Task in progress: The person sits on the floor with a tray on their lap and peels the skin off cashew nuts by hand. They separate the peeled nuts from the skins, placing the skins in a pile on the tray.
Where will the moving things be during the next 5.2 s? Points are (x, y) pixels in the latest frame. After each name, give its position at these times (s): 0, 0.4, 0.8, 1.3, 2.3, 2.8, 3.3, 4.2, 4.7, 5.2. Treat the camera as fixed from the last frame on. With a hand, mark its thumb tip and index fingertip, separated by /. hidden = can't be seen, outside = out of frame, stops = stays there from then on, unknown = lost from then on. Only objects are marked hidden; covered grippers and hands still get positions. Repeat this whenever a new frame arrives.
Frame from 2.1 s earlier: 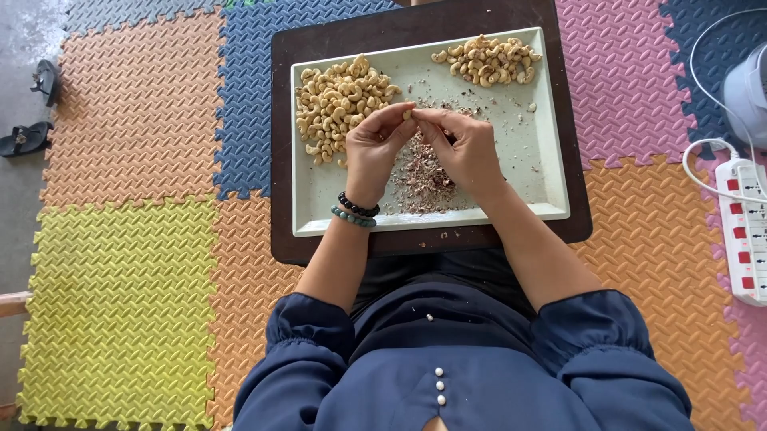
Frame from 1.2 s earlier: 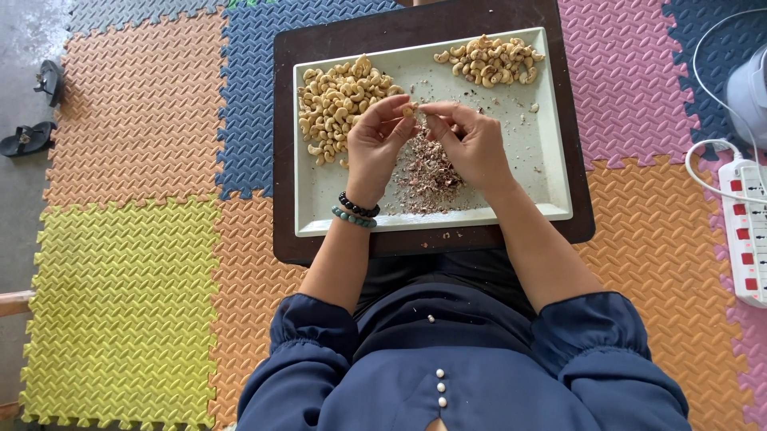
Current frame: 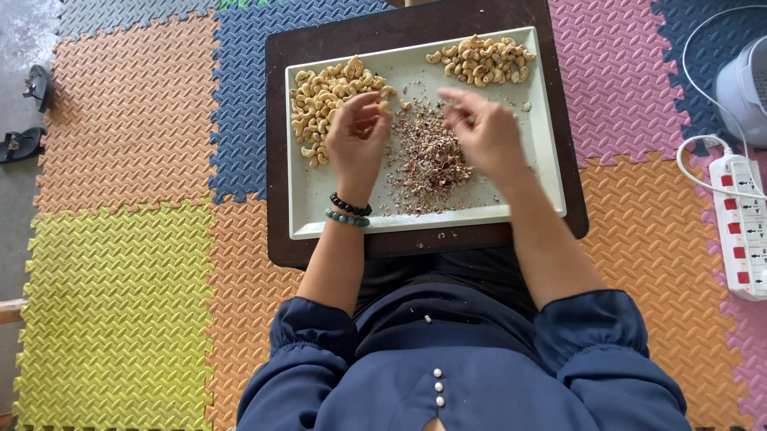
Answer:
small black-handled knife: (475, 123) (567, 93) (484, 105) (457, 135) (460, 145) (455, 138) (455, 138) (462, 138) stops
cashew nut: hidden hidden (436, 113) (414, 114) stops
left hand: (393, 116)/(377, 92) (392, 113)/(367, 82) (426, 136)/(420, 99) (406, 117)/(407, 106) (405, 121)/(408, 106) (404, 114)/(406, 100) (413, 121)/(410, 100) (421, 125)/(413, 108) (422, 124)/(416, 106) (403, 115)/(413, 104)
right hand: (449, 110)/(443, 94) (526, 73)/(530, 32) (438, 105)/(453, 69) (426, 115)/(420, 101) (419, 124)/(413, 120) (425, 115)/(412, 104) (418, 122)/(411, 101) (429, 112)/(421, 103) stops

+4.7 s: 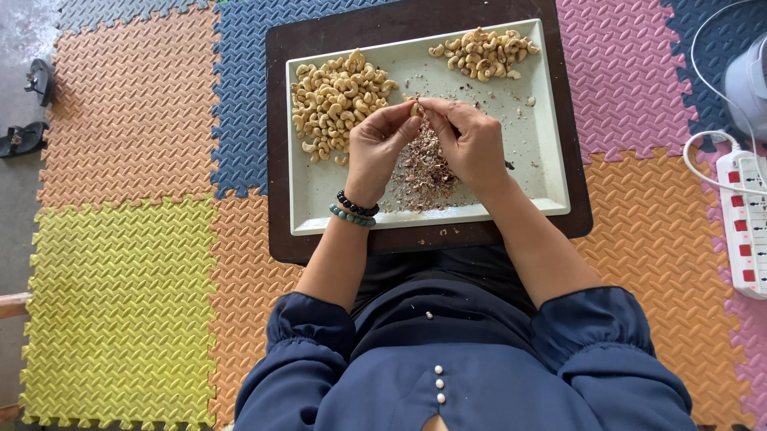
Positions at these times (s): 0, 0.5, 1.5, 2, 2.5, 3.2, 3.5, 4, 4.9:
left hand: (421, 119)/(415, 101) (402, 110)/(413, 99) (409, 114)/(410, 105) stops
right hand: (428, 109)/(420, 102) (426, 107)/(417, 99) (420, 111)/(415, 95) (418, 117)/(415, 98) (424, 121)/(418, 109) (418, 123)/(412, 101) stops

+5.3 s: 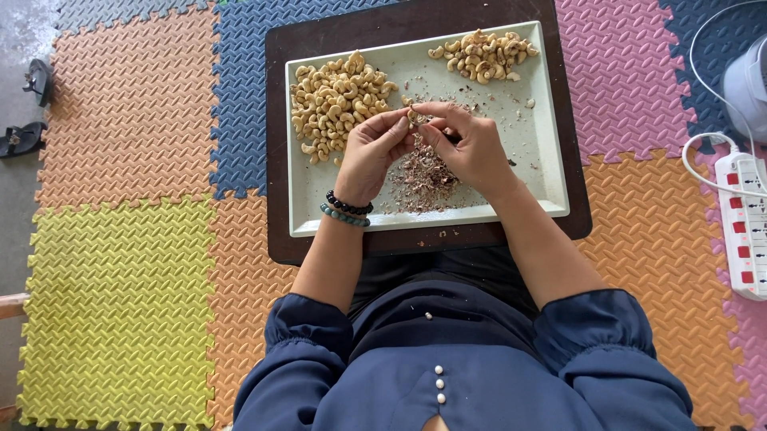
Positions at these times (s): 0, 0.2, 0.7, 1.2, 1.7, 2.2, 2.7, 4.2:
small black-handled knife: (460, 139) (465, 139) (471, 137) (470, 131) (459, 134) (462, 138) (561, 96) (456, 137)
cashew nut: (411, 117) (412, 119) (412, 120) (414, 120) (411, 111) (410, 108) (393, 105) hidden
left hand: (405, 120)/(411, 110) (406, 120)/(412, 111) (407, 122)/(416, 117) (408, 118)/(418, 106) (409, 116)/(411, 98) (411, 116)/(406, 100) (396, 109)/(392, 99) (411, 115)/(407, 107)
right hand: (421, 128)/(415, 109) (421, 123)/(415, 111) (427, 125)/(415, 111) (439, 110)/(437, 86) (426, 125)/(422, 112) (418, 122)/(415, 116) (517, 72)/(510, 43) (417, 117)/(413, 111)

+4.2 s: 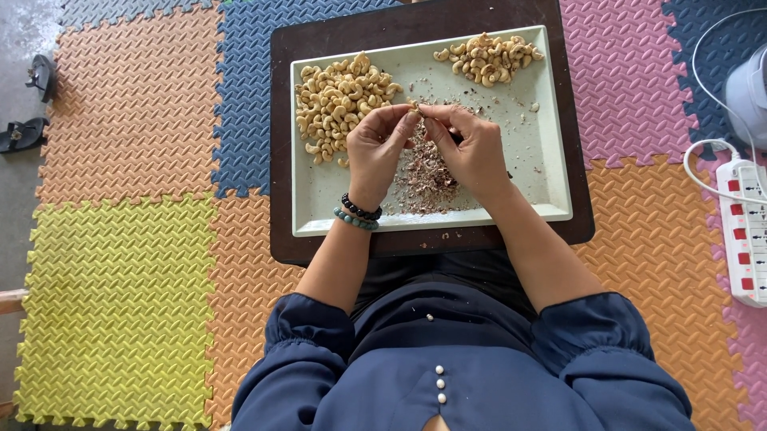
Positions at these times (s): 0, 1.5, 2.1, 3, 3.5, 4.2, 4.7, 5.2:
small black-handled knife: (460, 139) (459, 139) (464, 141) (502, 94) (472, 115) (472, 117) stops
cashew nut: hidden hidden hidden (461, 102) (426, 113) (427, 123) (421, 116) (418, 118)
left hand: (415, 116)/(411, 108) (416, 117)/(413, 111) (420, 121)/(417, 120) (426, 128)/(428, 102) (423, 127)/(420, 113) (420, 133)/(424, 123) (414, 128)/(418, 109) (411, 125)/(419, 123)
right hand: (421, 118)/(418, 112) (424, 117)/(419, 106) (425, 117)/(420, 113) (461, 97)/(466, 52) (430, 115)/(455, 56) (432, 125)/(444, 71) (431, 121)/(455, 61) (424, 128)/(450, 62)

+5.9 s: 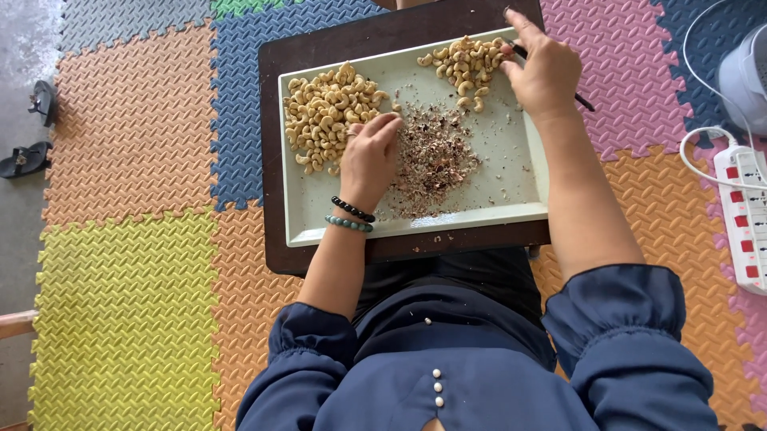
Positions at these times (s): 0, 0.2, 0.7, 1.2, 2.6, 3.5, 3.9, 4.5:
small black-handled knife: (549, 75) (535, 77) (446, 132) (445, 143) (448, 140) (452, 141) (461, 141) (450, 140)
cashew nut: (506, 50) (479, 67) (401, 112) (405, 118) stops
left hand: (398, 134)/(402, 121) (406, 131)/(408, 114) (399, 124)/(396, 103) (403, 125)/(401, 108) stops
right hand: (501, 58)/(511, 7) (477, 57)/(484, 14) (419, 120)/(410, 105) (408, 127)/(401, 110) (407, 124)/(406, 101) (415, 131)/(411, 107) stops

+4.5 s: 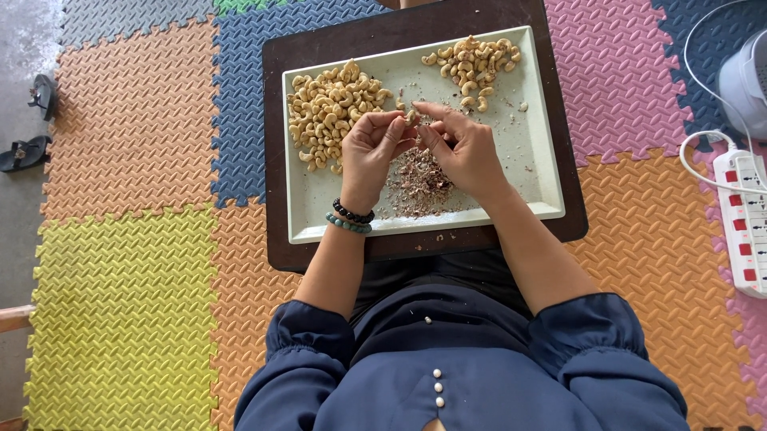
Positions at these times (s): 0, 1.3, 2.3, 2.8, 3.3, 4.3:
left hand: (401, 120)/(403, 113) (407, 123)/(404, 117) (408, 122)/(408, 118) (399, 120)/(402, 103) (413, 131)/(406, 103) (412, 130)/(408, 102)

